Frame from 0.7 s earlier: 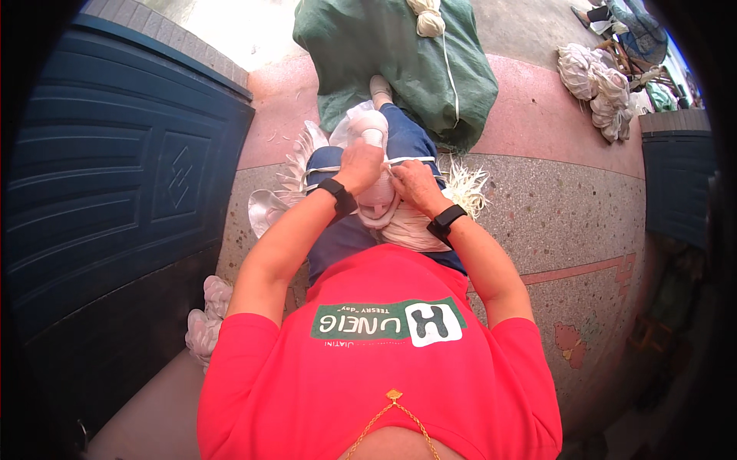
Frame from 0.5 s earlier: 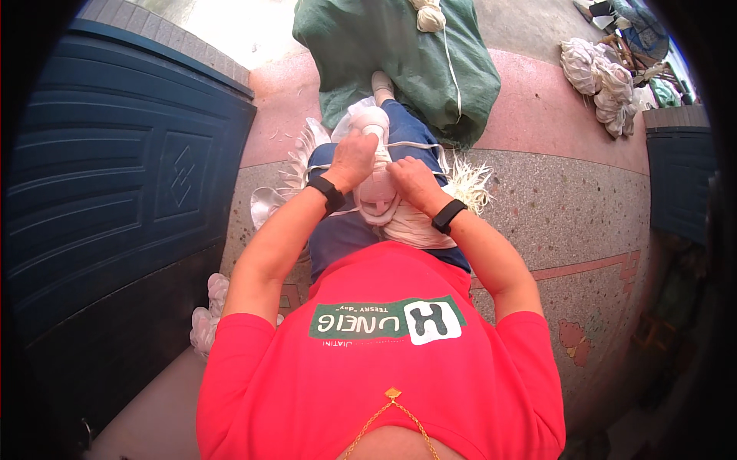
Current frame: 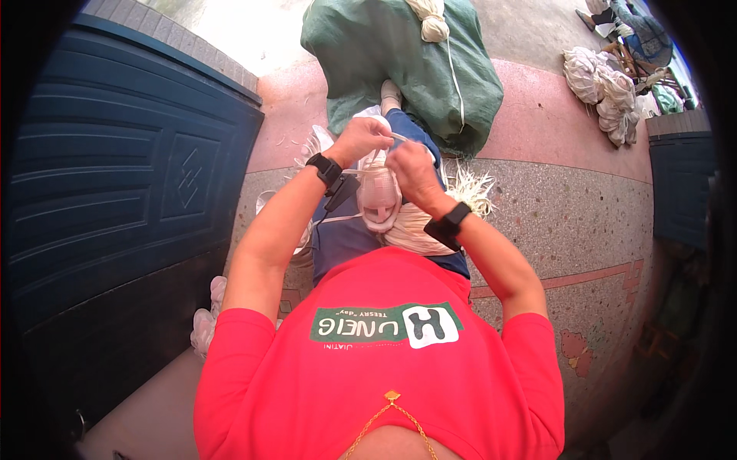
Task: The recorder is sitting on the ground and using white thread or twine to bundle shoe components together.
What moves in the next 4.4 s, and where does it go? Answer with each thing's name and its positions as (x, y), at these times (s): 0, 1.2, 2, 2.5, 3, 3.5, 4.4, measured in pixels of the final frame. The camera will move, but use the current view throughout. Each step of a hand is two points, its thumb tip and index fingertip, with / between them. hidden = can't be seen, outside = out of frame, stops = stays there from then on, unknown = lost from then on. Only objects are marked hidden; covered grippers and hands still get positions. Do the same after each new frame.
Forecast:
flat white shoelace: (394, 137) (355, 172) (482, 144) (479, 138) (477, 143) (483, 167) (382, 182)
left hand: (392, 144)/(389, 141) (342, 166)/(344, 152) (369, 181)/(371, 181) (364, 177)/(367, 177) (363, 181)/(365, 179) (360, 175)/(362, 171) (336, 154)/(339, 165)
right hand: (395, 162)/(396, 162) (369, 189)/(372, 189) (639, 150)/(637, 141) (626, 132)/(615, 125) (616, 132)/(601, 123) (624, 163)/(616, 157) (377, 281)/(360, 270)

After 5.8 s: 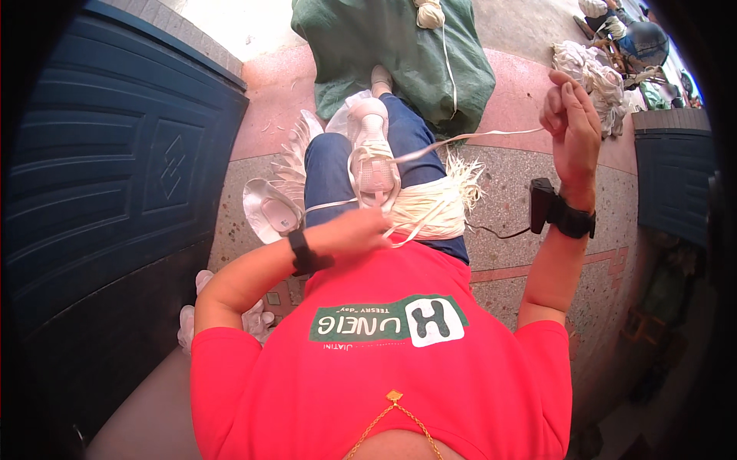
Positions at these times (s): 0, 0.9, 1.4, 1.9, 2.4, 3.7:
flat white shoelace: (449, 140) (398, 158) (399, 159) (388, 155) (412, 115) (377, 151)
left hand: (384, 238)/(386, 231) (374, 166)/(369, 166) (369, 169)/(365, 168) (381, 163)/(381, 165) (402, 118)/(401, 117) (359, 178)/(358, 171)
right hand: (566, 84)/(544, 72) (395, 190)/(394, 189) (403, 184)/(401, 185) (389, 159)/(388, 157) (433, 111)/(422, 106) (385, 160)/(382, 153)

